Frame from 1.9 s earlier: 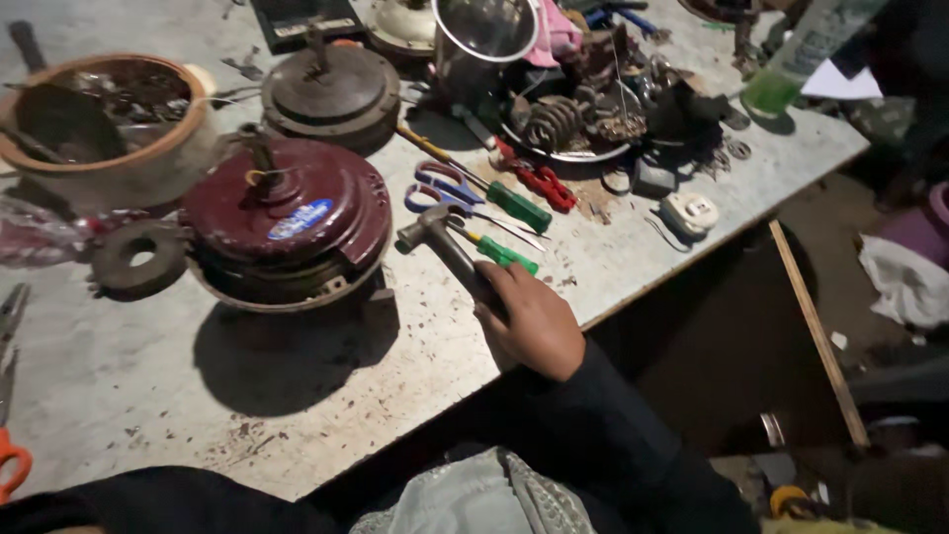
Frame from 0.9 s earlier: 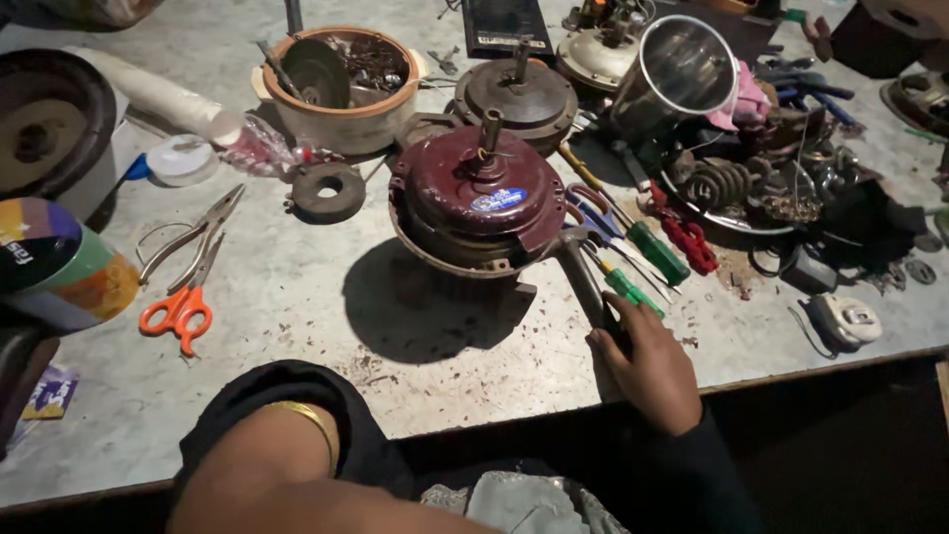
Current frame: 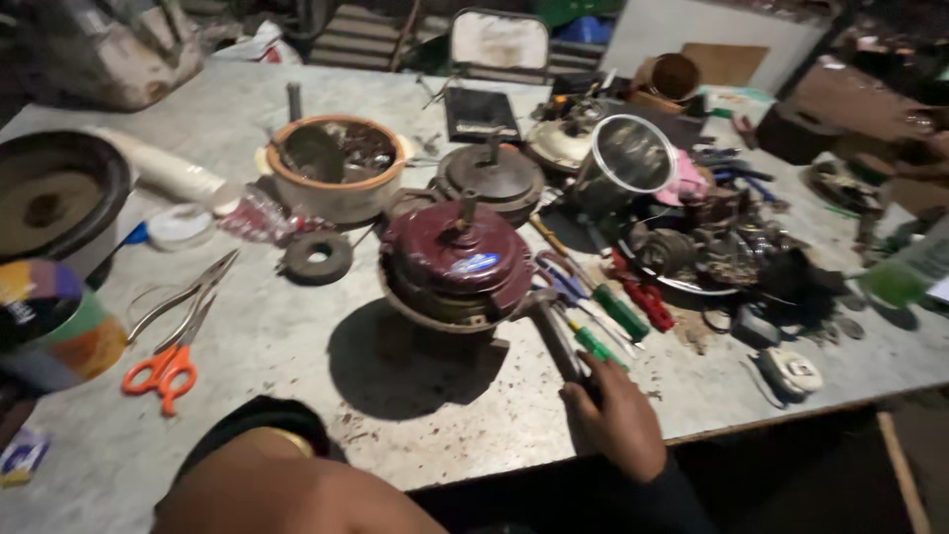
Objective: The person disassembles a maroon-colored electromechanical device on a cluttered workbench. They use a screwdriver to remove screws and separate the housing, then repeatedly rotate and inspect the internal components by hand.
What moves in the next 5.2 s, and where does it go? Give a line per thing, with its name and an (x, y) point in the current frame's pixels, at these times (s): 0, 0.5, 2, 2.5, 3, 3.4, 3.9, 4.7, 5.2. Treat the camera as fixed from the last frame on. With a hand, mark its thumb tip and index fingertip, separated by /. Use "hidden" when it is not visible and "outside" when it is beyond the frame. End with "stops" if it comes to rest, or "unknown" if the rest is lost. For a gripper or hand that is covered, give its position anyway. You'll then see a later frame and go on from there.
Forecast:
claw hammer: (562, 352) (565, 353) (628, 318) (575, 280) (575, 202) (563, 212) (630, 157) (596, 299) (549, 317)
left hand: outside (484, 270)/(490, 173) (397, 260)/(384, 207) (438, 313)/(395, 200) (438, 312)/(365, 183) (440, 313)/(369, 188) (441, 319)/(358, 183) (435, 287)/(384, 194) (421, 265)/(386, 193)
right hand: (564, 388)/(583, 351) (564, 392)/(585, 364) (633, 382)/(621, 339) (591, 344)/(591, 286) (614, 277)/(601, 186) (604, 291)/(579, 210) (676, 168)/(641, 151) (635, 367)/(610, 299) (568, 332)/(554, 292)

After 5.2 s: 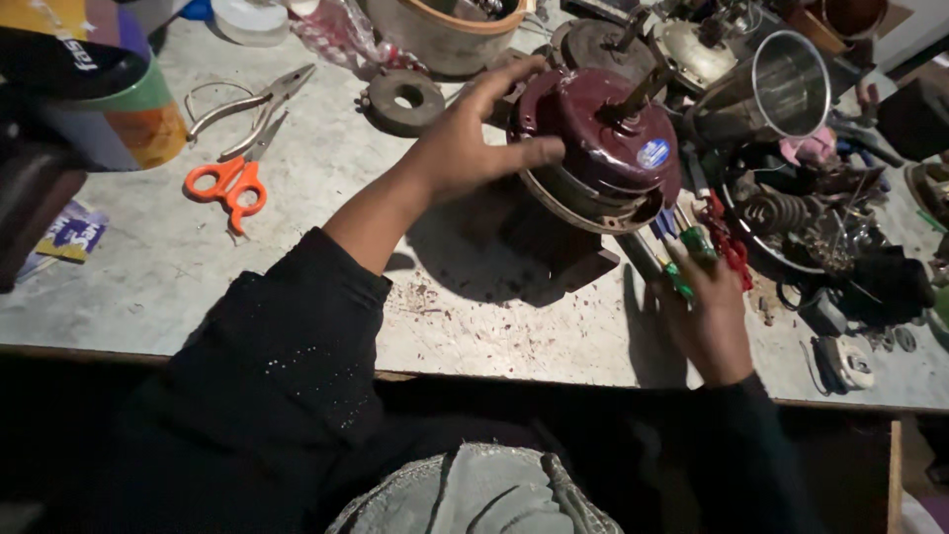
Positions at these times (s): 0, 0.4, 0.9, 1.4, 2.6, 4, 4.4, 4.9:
maroon fan motor: (596, 148) (600, 148) (594, 155) (601, 166) (615, 166) (613, 164) stops
left hand: (552, 156)/(537, 53) (553, 178)/(552, 62) (558, 188)/(562, 82) (557, 161)/(560, 93) (560, 141)/(561, 92) (551, 235)/(555, 61) (548, 230)/(560, 60) (549, 229)/(556, 67)
right hand: (659, 283)/(666, 237) (678, 201)/(677, 138) (680, 202)/(659, 155) (689, 213)/(670, 183) (695, 218)/(685, 177) (673, 234)/(719, 139) (704, 210)/(755, 143) (707, 190)/(765, 146)

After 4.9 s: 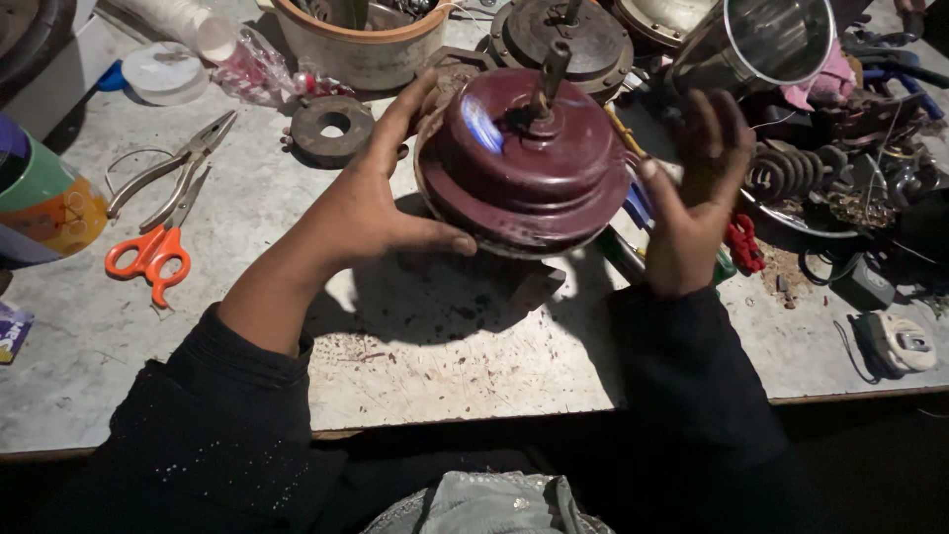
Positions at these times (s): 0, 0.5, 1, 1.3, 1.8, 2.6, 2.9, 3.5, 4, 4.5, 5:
maroon fan motor: (522, 160) (515, 163) (518, 166) (518, 166) (522, 163) (525, 158) (510, 155) (481, 153) (526, 123) (564, 108) (542, 114)
left hand: (467, 257)/(428, 68) (464, 259)/(429, 72) (465, 262)/(429, 77) (466, 257)/(433, 88) (479, 250)/(442, 86) (483, 232)/(444, 88) (426, 163)/(405, 61) (541, 269)/(367, 73) (549, 238)/outside (557, 215)/outside (545, 220)/outside
right hand: (648, 174)/(724, 98) (614, 190)/(690, 115) (633, 200)/(641, 121) (632, 204)/(639, 120) (609, 233)/(626, 116) (561, 214)/(611, 115) (538, 229)/(603, 164) (529, 120)/(551, 125) (595, 106)/(595, 55) (656, 105)/(608, 71) (621, 110)/(610, 69)

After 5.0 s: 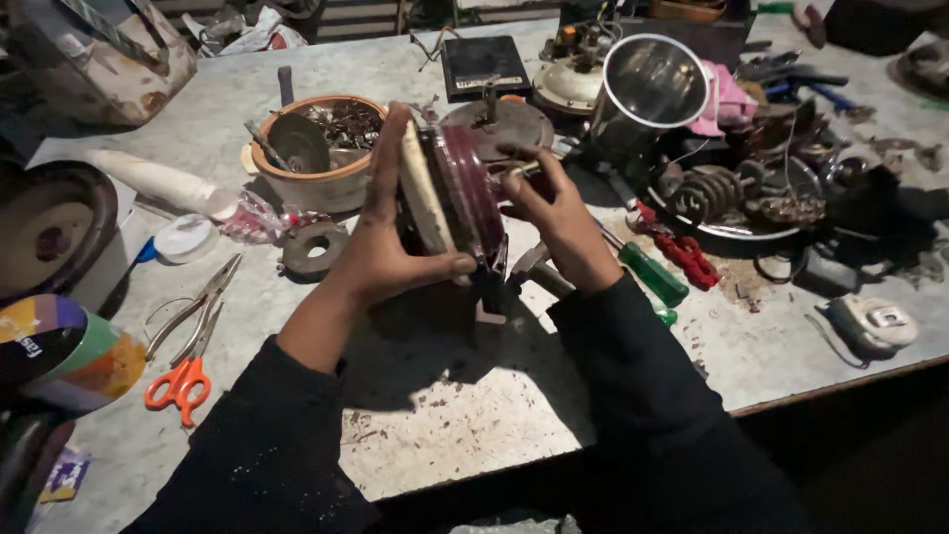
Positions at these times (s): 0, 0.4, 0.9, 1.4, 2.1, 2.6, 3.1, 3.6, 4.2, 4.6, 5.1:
maroon fan motor: (449, 196) (466, 192) (470, 197) (467, 198) (472, 201) (457, 197) (448, 207) (457, 213) (439, 228) (432, 252) (417, 243)
left hand: (471, 273)/(394, 118) (476, 248)/(446, 116) (473, 246)/(442, 119) (468, 239)/(436, 130) (467, 229)/(443, 138) (439, 217)/(417, 129) (432, 247)/(403, 138) (446, 273)/(398, 152) (424, 301)/(387, 162) (437, 358)/(373, 201) (404, 336)/(354, 184)
right hand: (511, 177)/(504, 148) (535, 182)/(515, 191) (509, 226)/(502, 228) (511, 232)/(516, 173) (501, 250)/(513, 148) (477, 257)/(498, 136) (471, 294)/(495, 141) (495, 304)/(516, 130) (485, 318)/(493, 155) (481, 339)/(489, 162) (493, 321)/(508, 139)

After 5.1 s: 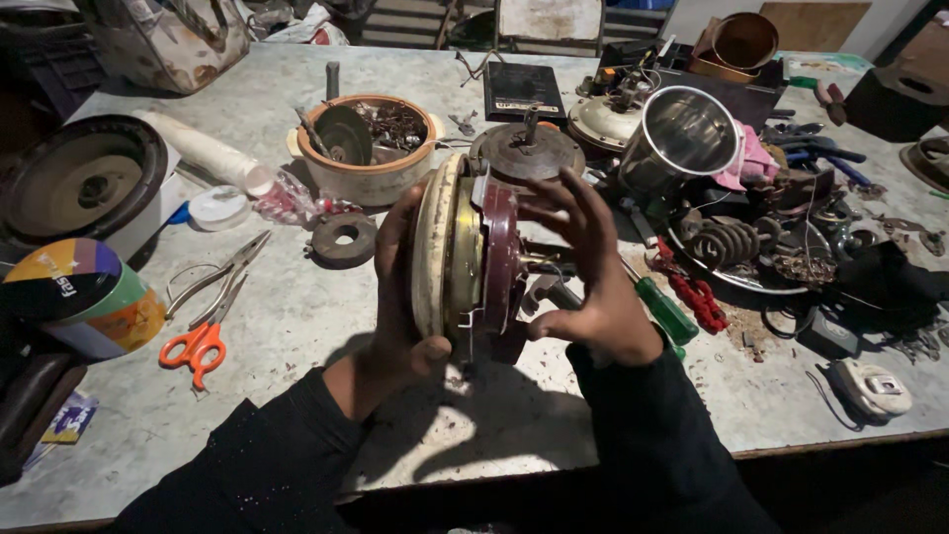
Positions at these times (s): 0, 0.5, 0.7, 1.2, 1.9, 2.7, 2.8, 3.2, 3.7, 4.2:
maroon fan motor: (464, 255) (465, 253) (464, 251) (445, 247) (447, 249) (458, 237) (470, 240) (482, 249) (453, 237) (454, 231)
left hand: (444, 345)/(411, 189) (448, 341)/(413, 191) (446, 339)/(409, 191) (411, 318)/(383, 198) (440, 316)/(382, 178) (482, 324)/(395, 183) (494, 337)/(406, 187) (516, 345)/(427, 195) (449, 298)/(399, 180) (400, 241)/(388, 199)
right hand: (523, 343)/(564, 170) (509, 326)/(583, 166) (517, 318)/(591, 171) (543, 261)/(546, 250) (474, 356)/(541, 191) (516, 315)/(584, 180) (505, 319)/(578, 186) (520, 296)/(554, 195) (530, 280)/(566, 193) (476, 317)/(502, 222)

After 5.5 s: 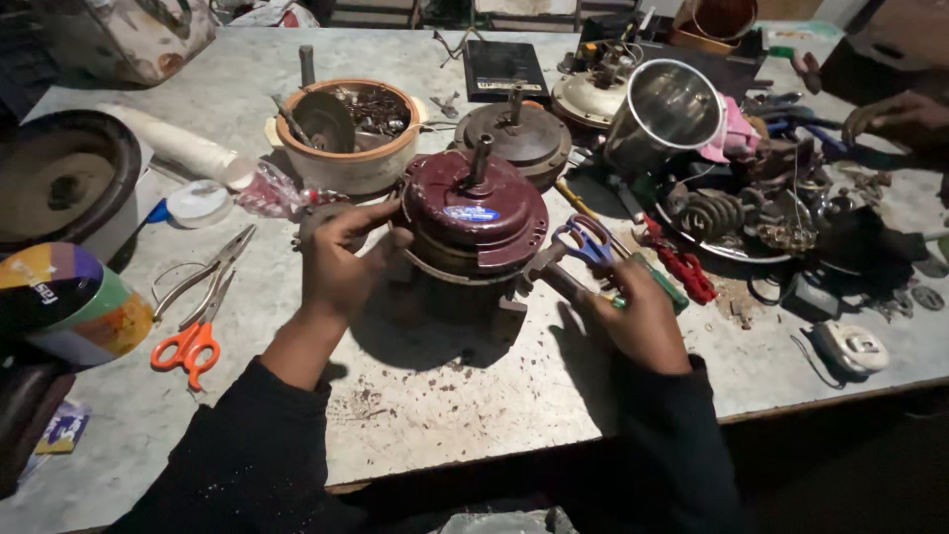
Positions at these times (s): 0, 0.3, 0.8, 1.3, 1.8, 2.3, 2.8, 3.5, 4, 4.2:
maroon fan motor: (472, 215) (465, 214) (456, 208) (433, 220) (436, 218) (443, 207) (451, 210) (473, 203) (456, 211) (456, 209)
claw hammer: (583, 298) (580, 299) (655, 249) (626, 104) hidden hidden hidden (577, 233) (559, 255) hidden
left hand: (412, 232)/(392, 202) (403, 227)/(377, 198) (442, 282)/(380, 157) (451, 287)/(327, 168) (452, 286)/(335, 169) (455, 285)/(350, 167) (456, 286)/(350, 170) (460, 265)/(388, 161) (429, 249)/(402, 183) (446, 271)/(409, 179)
right hand: (582, 293)/(596, 267) (599, 322)/(608, 305) (649, 288)/(658, 251) (659, 211)/(662, 116) (685, 140)/(678, 42) (719, 85)/(695, 38) (675, 141)/(661, 63) (605, 279)/(594, 234) (551, 205)/(549, 191) (533, 179)/(514, 180)

